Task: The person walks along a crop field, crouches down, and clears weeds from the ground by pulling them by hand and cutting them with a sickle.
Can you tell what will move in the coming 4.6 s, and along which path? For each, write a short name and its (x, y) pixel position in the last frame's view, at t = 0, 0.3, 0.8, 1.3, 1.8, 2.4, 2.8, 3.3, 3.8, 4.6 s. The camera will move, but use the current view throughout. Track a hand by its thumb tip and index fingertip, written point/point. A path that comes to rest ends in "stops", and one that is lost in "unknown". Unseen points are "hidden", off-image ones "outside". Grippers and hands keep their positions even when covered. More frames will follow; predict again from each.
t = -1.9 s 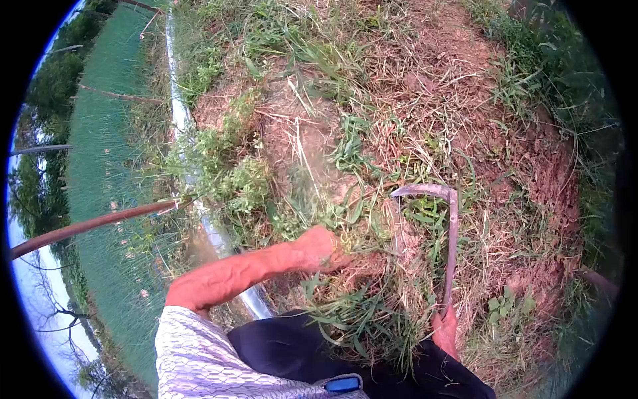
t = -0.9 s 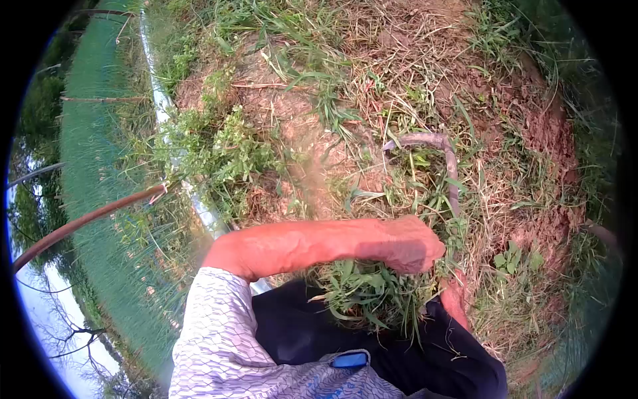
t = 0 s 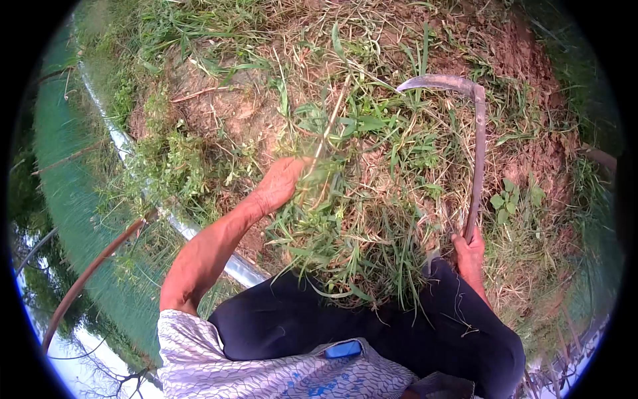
sickle with wooden handle: (480, 135) (498, 143) (506, 171) (487, 110) (302, 92) (332, 135) (275, 120) (239, 98) (245, 102) (183, 87)
bushy bunch of leafy weeds: (174, 162) (174, 162) (174, 162) (174, 162) (157, 166) (146, 202) (146, 202) (146, 202) (132, 191) (171, 187)
left hand: (311, 167)/(303, 180) (352, 197)/(354, 152) (414, 182)/(415, 178) (266, 222)/(265, 221) (208, 155)/(204, 132) (234, 249)/(229, 249) (215, 217)/(201, 194) (197, 174)/(189, 170) (182, 169)/(170, 153) (164, 162)/(166, 166)
right hand: (456, 235)/(462, 237) (463, 237)/(468, 238) (462, 257)/(467, 257) (470, 220)/(476, 219) (356, 171)/(373, 172) (381, 203)/(395, 197) (330, 180)/(344, 173) (277, 158)/(295, 152) (294, 172)/(310, 164) (212, 128)/(231, 122)

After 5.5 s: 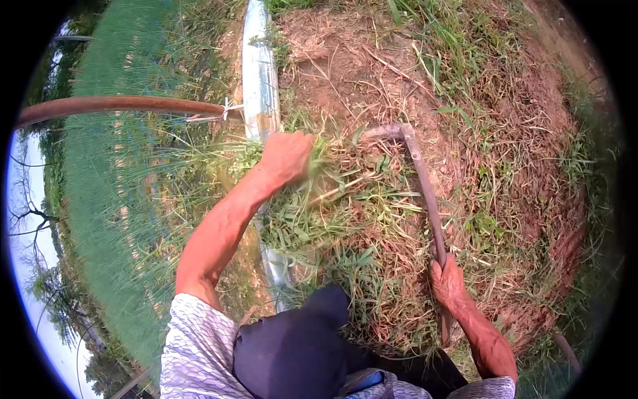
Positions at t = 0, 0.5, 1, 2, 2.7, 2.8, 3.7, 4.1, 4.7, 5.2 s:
sickle with wooden handle: (426, 185) (407, 154) (404, 162) (414, 209) (417, 220) (432, 225) (492, 250) (520, 238) (509, 252) (504, 253)
bushy bunch of leafy weeds: (304, 180) (309, 194) (315, 205) (317, 214) (319, 233) (337, 252) (356, 277) (318, 164) (336, 251) (336, 251)
left hand: (301, 161)/(304, 147) (307, 217)/(309, 205) (311, 195)/(315, 179) (308, 207)/(309, 197) (310, 220)/(306, 208) (322, 249)/(326, 238) (333, 260)/(349, 240) (298, 160)/(298, 139) (403, 130)/(386, 121) (438, 154)/(430, 152)
right hand: (433, 259)/(440, 261) (418, 223)/(426, 225) (418, 232)/(427, 232) (447, 280)/(454, 278) (438, 286)/(445, 283) (447, 293)/(454, 291) (464, 328)/(466, 329) (480, 321)/(483, 325) (468, 336)/(471, 337) (466, 338)/(471, 338)

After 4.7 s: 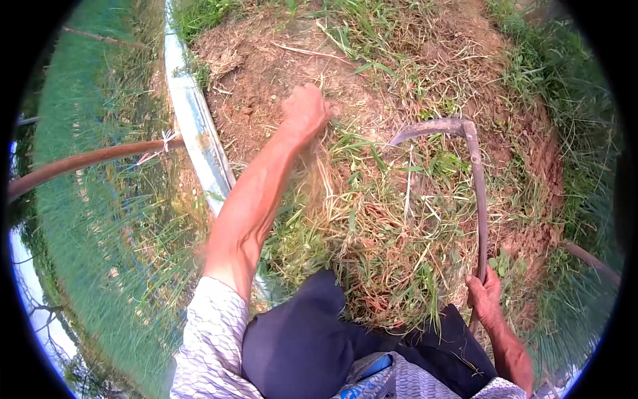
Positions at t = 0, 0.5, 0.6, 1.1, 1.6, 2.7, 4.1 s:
sickle with wooden handle: (478, 180) (475, 183) (477, 183) (460, 107) (495, 185) (408, 51) (270, 31)
bushy bunch of leafy weeds: (294, 239) (294, 239) (294, 239) (294, 239) (294, 239) (260, 165) (283, 185)
left hand: (327, 102)/(309, 100) (362, 109)/(357, 112) (370, 108)/(367, 110) (359, 57)/(362, 58) (307, 247)/(310, 199) (246, 177)/(247, 175) (289, 167)/(291, 149)
right hand: (470, 277)/(474, 277) (469, 280)/(475, 279) (471, 277)/(476, 276) (469, 177)/(473, 184) (476, 275)/(480, 278) (491, 207)/(512, 212) (306, 54)/(316, 54)

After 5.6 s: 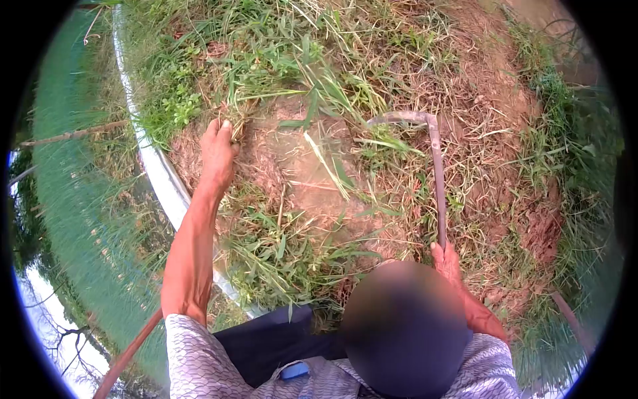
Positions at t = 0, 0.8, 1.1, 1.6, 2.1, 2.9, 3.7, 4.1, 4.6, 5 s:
sickle with wooden handle: (438, 162) (458, 122) (442, 170) (485, 215) (380, 114) (271, 54) (407, 19) outside (126, 156) (154, 173)
bunch of long grass: hidden hidden hidden hidden (287, 42) (287, 42) (287, 42) (287, 42) (287, 42) (268, 28)
left hand: (231, 123)/(232, 121) (355, 136)/(350, 136) (361, 174)/(354, 172) (294, 248)/(282, 244) (261, 225)/(258, 216) (183, 188)/(202, 178) (173, 201)/(181, 196) (195, 225)/(201, 218) (132, 139)/(146, 130) (179, 145)/(188, 141)
right hand: (434, 235)/(436, 244) (439, 210)/(438, 220) (437, 249)/(437, 252) (463, 282)/(461, 291) (402, 207)/(408, 216) (322, 228)/(359, 218) (455, 120)/(468, 120) (448, 98)/(459, 111) (196, 99)/(207, 87) (254, 16)/outside

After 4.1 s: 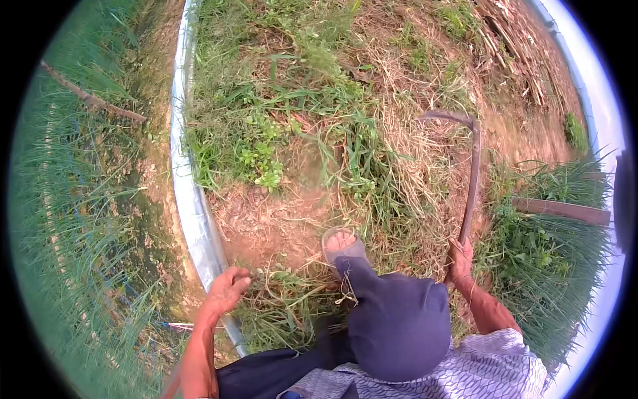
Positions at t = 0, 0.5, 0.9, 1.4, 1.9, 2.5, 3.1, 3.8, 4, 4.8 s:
sickle with wooden handle: (476, 165) (221, 205) (252, 237) (253, 250) (261, 241) (259, 235) (258, 243) (260, 234) (280, 224) (274, 230)
bunch of long grass: (361, 155) (361, 155) (348, 131) (346, 156) (341, 136) (387, 193) (358, 169) (389, 210) (405, 188) hidden
left hand: (250, 284)/(247, 275) (264, 205)/(261, 193) (303, 228)/(296, 221) (300, 241)/(294, 233) (304, 233)/(298, 226) (304, 230)/(300, 223) (307, 233)/(300, 226) (310, 224)/(303, 220) (322, 225)/(315, 220) (321, 228)/(316, 222)
right hand: (451, 238)/(452, 244) (321, 192)/(322, 181) (343, 113)/(353, 90) (372, 161)/(367, 156) (358, 137)/(356, 128) (410, 241)/(410, 241) (364, 155)/(374, 138) (420, 242)/(418, 238) (451, 285)/(448, 281) (350, 108)/(351, 105)

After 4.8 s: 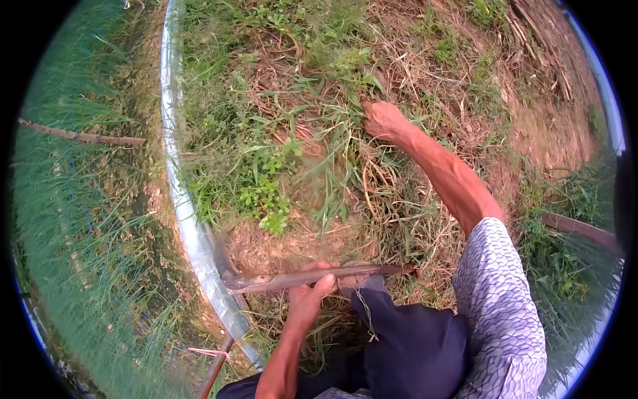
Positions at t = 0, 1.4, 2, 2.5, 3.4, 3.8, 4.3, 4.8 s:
sickle with wooden handle: (282, 280) (284, 273) (280, 272) (280, 281) (284, 298) (277, 307) (261, 325) outside
bright green broadleaf weed clump: (264, 195) (264, 195) (264, 195) (264, 195) (264, 195) (252, 202) (329, 207) (342, 247)
left hand: (333, 278)/(327, 268) (334, 270)/(330, 260) (335, 271)/(332, 261) (337, 276)/(333, 266) (344, 294)/(341, 280) (342, 301)/(346, 279) (331, 327)/(329, 308) outside
right hand: (368, 121)/(369, 116) (360, 136)/(343, 107) (437, 256)/(435, 245) (327, 171)/(318, 140) (314, 207)/(295, 188) (259, 202)/(255, 194) (314, 248)/(304, 236) (335, 220)/(282, 222)

